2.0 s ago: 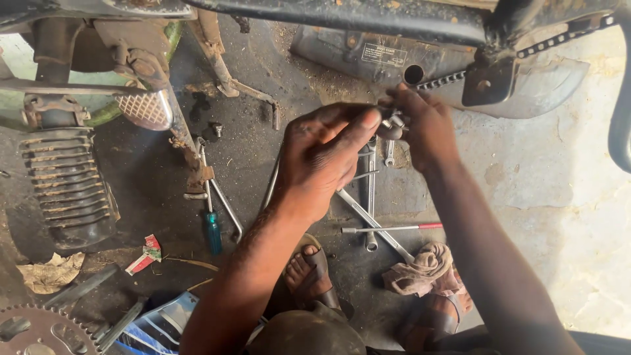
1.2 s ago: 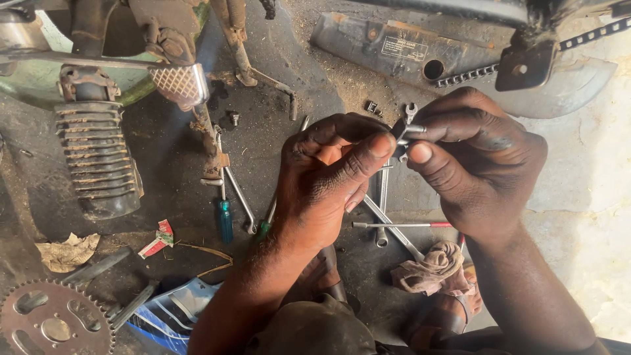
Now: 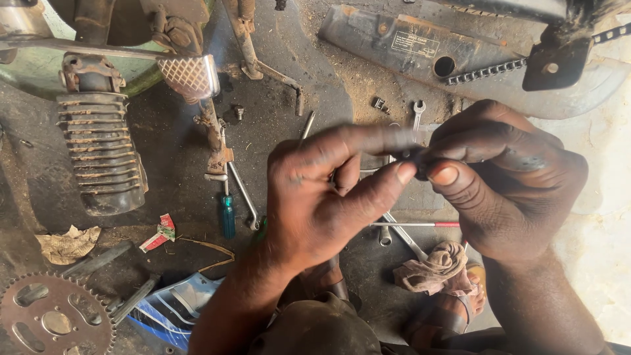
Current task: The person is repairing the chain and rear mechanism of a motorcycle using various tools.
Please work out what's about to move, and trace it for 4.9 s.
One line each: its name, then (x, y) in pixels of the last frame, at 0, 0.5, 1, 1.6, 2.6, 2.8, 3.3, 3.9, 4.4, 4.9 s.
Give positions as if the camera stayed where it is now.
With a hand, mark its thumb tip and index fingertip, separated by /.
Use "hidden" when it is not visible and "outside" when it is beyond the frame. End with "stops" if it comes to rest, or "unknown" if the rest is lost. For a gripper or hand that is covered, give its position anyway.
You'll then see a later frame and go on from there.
two-pin chain master link: (416, 158) (409, 134) (419, 154) (332, 143) hidden hidden hidden (379, 207) (380, 212) (382, 216)
dirty pink rag: (432, 269) (432, 269) (432, 269) (432, 269) (381, 180) (387, 187) (382, 190) (398, 160) (377, 178) (406, 174)
left hand: (404, 169)/(402, 129) (384, 143)/(383, 129) (389, 158)/(387, 138) (329, 146)/(329, 140) (368, 177)/(369, 163) (373, 188)/(369, 171) (364, 191)/(365, 173) (373, 214)/(366, 192) (374, 199)/(372, 193) (370, 208)/(370, 202)
right hand: (438, 162)/(441, 159) (415, 148)/(424, 134) (457, 144)/(439, 144) (416, 262)/(407, 238) (396, 170)/(372, 170) (386, 189)/(375, 179) (382, 201)/(377, 190) (440, 177)/(427, 170) (385, 214)/(391, 188) (432, 170)/(429, 144)

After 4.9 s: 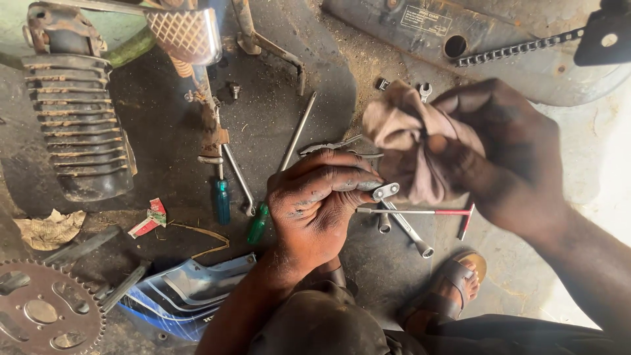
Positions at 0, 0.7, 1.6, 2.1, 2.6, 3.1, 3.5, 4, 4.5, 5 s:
two-pin chain master link: (385, 191) (363, 146) hidden hidden (342, 179) (361, 192) (366, 205) (370, 208) (370, 213) (370, 217)
dirty pink rag: (416, 143) (392, 215) (391, 175) (378, 176) (372, 179) (393, 195) (390, 194) (392, 197) (374, 182) (387, 189)
left hand: (372, 184)/(373, 176) (342, 152)/(354, 149) (378, 169)/(368, 144) (352, 203)/(354, 176) (337, 188)/(337, 163) (359, 212)/(349, 175) (367, 229)/(353, 182) (370, 238)/(356, 194) (368, 226)/(366, 195) (367, 229)/(351, 201)
right hand: (441, 142)/(439, 113) (397, 183)/(393, 189) (394, 171)/(387, 162) (365, 199)/(366, 194) (369, 177)/(359, 176) (404, 200)/(386, 191) (408, 213)/(389, 202) (414, 223)/(391, 207) (397, 226)/(373, 204) (413, 190)/(397, 176)

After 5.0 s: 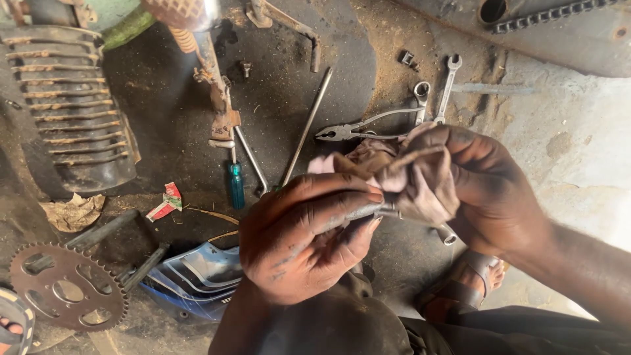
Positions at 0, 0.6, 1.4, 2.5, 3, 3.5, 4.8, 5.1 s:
two-pin chain master link: (388, 209) (397, 208) (297, 100) hidden (289, 89) stops
dirty pink rag: (406, 176) (403, 178) (398, 174) (402, 161) (411, 158) (414, 163) (434, 138) (418, 137)
left hand: (383, 219)/(366, 189) (395, 230)/(374, 194) (306, 101)/(303, 98) (261, 94)/(265, 80) (400, 52)/(408, 36) (408, 55)/(414, 40) (419, 122)/(424, 100) (401, 134)/(402, 117)
right hand: (436, 175)/(418, 160) (427, 210)/(406, 192) (374, 227)/(362, 220) (401, 202)/(392, 196) (405, 199)/(401, 199) (437, 147)/(430, 140) (441, 118)/(436, 102) (422, 139)/(416, 113)

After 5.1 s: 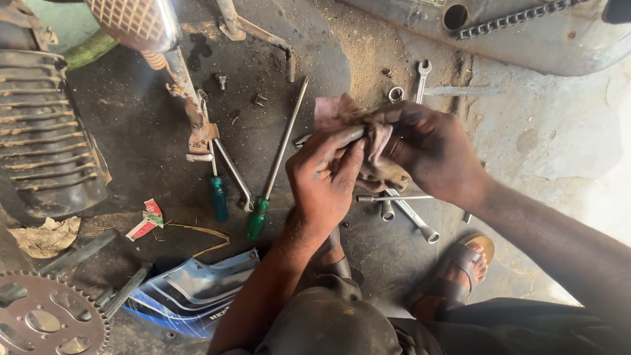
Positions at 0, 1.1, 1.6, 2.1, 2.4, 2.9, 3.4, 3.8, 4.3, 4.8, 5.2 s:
small chain roller link: hidden hidden hidden (376, 158) (375, 177) (374, 185) (376, 188) (382, 195) (375, 203) (326, 189) (329, 189)
dirty pink rag: (375, 146) (385, 155) (386, 160) (399, 127) (391, 161) (387, 156) (390, 155) (386, 157) (383, 163) (373, 178) (380, 182)
left hand: (360, 144)/(360, 127) (374, 158)/(373, 137) (376, 173)/(378, 148) (373, 173)/(369, 141) (382, 194)/(371, 164) (377, 212)/(359, 177) (380, 225)/(359, 190) (397, 234)/(366, 188) (385, 224)/(369, 192) (322, 200)/(319, 179) (318, 198)/(321, 181)
right hand: (378, 148)/(372, 123) (385, 158)/(393, 124) (393, 165)/(390, 141) (424, 131)/(416, 116) (406, 160)/(396, 143) (411, 157)/(380, 143) (415, 160)/(382, 146) (417, 159)/(381, 148) (419, 162)/(374, 149) (402, 174)/(377, 164) (416, 176)/(378, 155)

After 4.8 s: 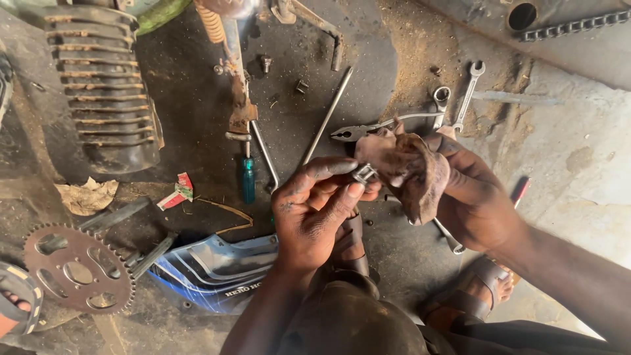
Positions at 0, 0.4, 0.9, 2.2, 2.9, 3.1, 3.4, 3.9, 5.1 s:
small chain roller link: (365, 175) (372, 173) (376, 174) hidden (297, 83) (305, 55) outside hidden hidden
dirty pink rag: (409, 170) (415, 174) (416, 177) (394, 166) (396, 144) (400, 127) (391, 39) (388, 27) (436, 34)
left hand: (355, 186)/(355, 164) (354, 183)/(358, 166) (360, 187)/(359, 164) (309, 189)/(297, 173) (301, 85)/(285, 73) (302, 89)/(289, 72) (329, 10)/outside outside outside
right hand: (441, 168)/(414, 155) (459, 170)/(417, 146) (460, 171)/(410, 152) (403, 186)/(386, 178) (445, 140)/(425, 104) (448, 113)/(420, 103) outside outside outside

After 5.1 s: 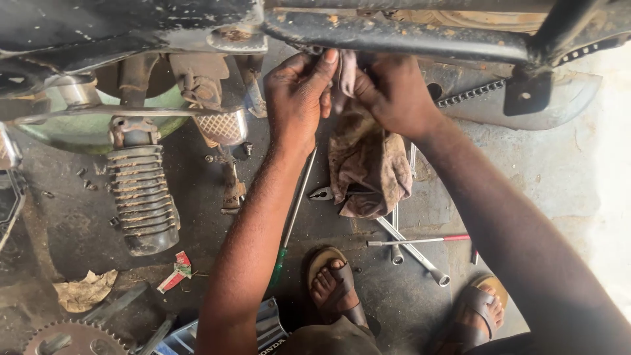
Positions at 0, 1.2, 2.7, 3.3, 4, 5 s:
dirty pink rag: (367, 153) (361, 169) (361, 163) (361, 163) (371, 162) (399, 171)
motorcycle drive chain: (471, 94) (471, 94) (471, 94) (471, 94) (461, 94) (454, 106)
left hand: (332, 55)/(332, 76) (328, 88)/(302, 71) (335, 54)/(331, 60) (327, 52)/(323, 55) (355, 166)/(339, 154) (413, 138)/(409, 127)
right hand: (346, 75)/(345, 69) (361, 124)/(360, 121) (357, 58)/(352, 59) (350, 121)/(354, 94) (443, 101)/(442, 108) (420, 125)/(420, 130)

